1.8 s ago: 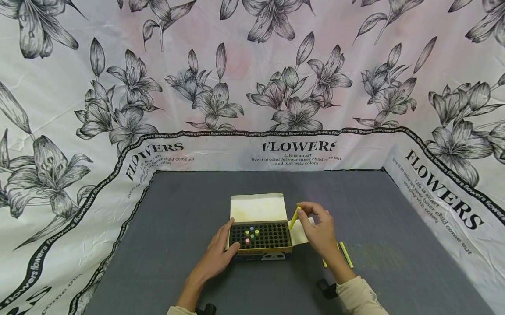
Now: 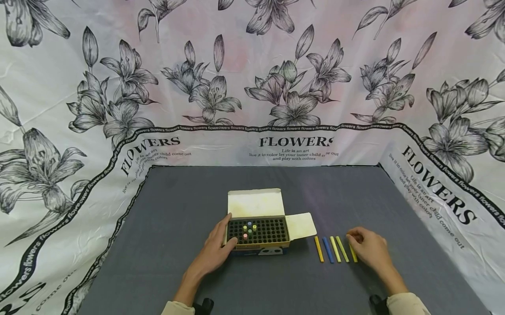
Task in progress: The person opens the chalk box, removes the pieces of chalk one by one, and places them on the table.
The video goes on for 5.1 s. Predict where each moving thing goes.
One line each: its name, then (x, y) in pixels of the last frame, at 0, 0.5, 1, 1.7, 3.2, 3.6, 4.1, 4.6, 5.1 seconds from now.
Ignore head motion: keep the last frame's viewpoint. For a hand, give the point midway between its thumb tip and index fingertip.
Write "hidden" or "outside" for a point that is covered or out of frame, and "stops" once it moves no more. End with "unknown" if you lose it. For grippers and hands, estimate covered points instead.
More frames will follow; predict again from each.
pale yellow chalk stick: (254, 228) (254, 228) (254, 228) (254, 228) (254, 227) (254, 227) (256, 223) (258, 221) (272, 217)
right hand: (348, 234) (347, 236) (347, 234) (315, 213) (256, 226) (256, 224) (258, 221) (263, 216) (278, 208)

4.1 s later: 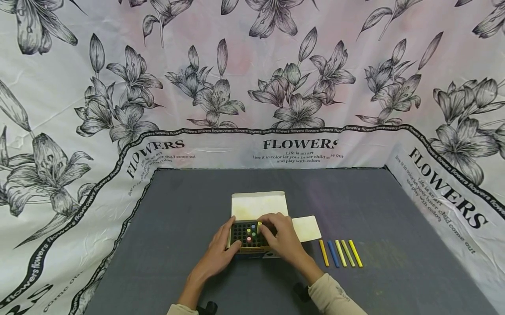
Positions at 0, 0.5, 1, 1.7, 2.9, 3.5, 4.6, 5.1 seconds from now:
pale yellow chalk stick: (260, 226) (262, 224) (276, 220) (306, 218) (362, 239) (366, 255) stops
right hand: (262, 224) (266, 219) (282, 212) (312, 207) (366, 224) (361, 238) (348, 218) (290, 224)

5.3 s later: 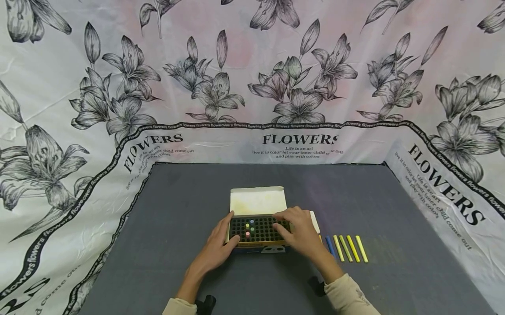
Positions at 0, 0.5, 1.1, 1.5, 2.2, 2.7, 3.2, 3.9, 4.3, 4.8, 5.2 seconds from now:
green chalk stick: (252, 230) (252, 230) (252, 229) (252, 228) (254, 224) (269, 220) (295, 217) (342, 224) (360, 233) (371, 247) (372, 252)
right hand: (276, 221) (257, 229) (254, 228) (254, 227) (259, 218) (275, 213) (302, 209) (348, 214) (365, 220) (373, 229) (369, 233)

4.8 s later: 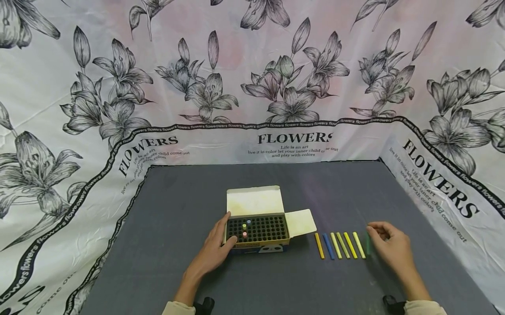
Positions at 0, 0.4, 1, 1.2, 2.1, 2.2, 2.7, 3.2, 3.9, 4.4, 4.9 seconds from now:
right hand: (369, 225) (365, 229) (363, 230) (363, 231) (339, 209) (330, 208) (275, 223) (249, 233) (247, 234) (246, 233) (246, 229)

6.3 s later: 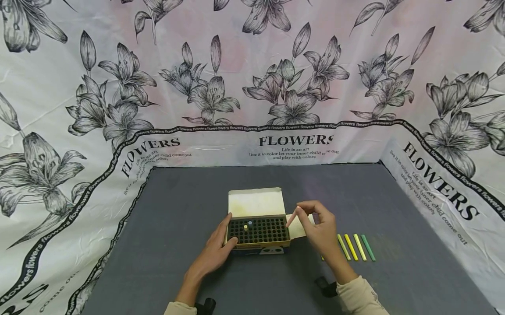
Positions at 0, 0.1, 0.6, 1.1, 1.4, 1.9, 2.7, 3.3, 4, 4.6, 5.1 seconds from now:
pink chalk stick: (292, 218) (300, 216) (348, 227) (378, 243) (378, 248) (376, 250) (374, 245) stops
right hand: (300, 208) (308, 207) (355, 214) (377, 228) (376, 232) (370, 233) (368, 223) (319, 203) (259, 223) (252, 223) (252, 222)

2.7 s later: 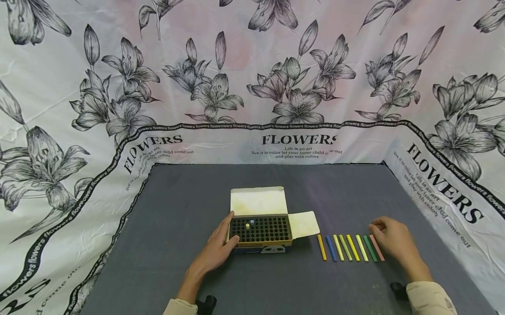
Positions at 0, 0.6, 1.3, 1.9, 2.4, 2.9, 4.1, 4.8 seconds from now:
grey-blue chalk stick: (252, 222) (252, 222) (252, 222) (252, 222) (253, 221) (253, 218) (279, 213) (337, 215)
right hand: (370, 224) (322, 203) (261, 222) (254, 221) (254, 221) (255, 217) (287, 208) (345, 208)

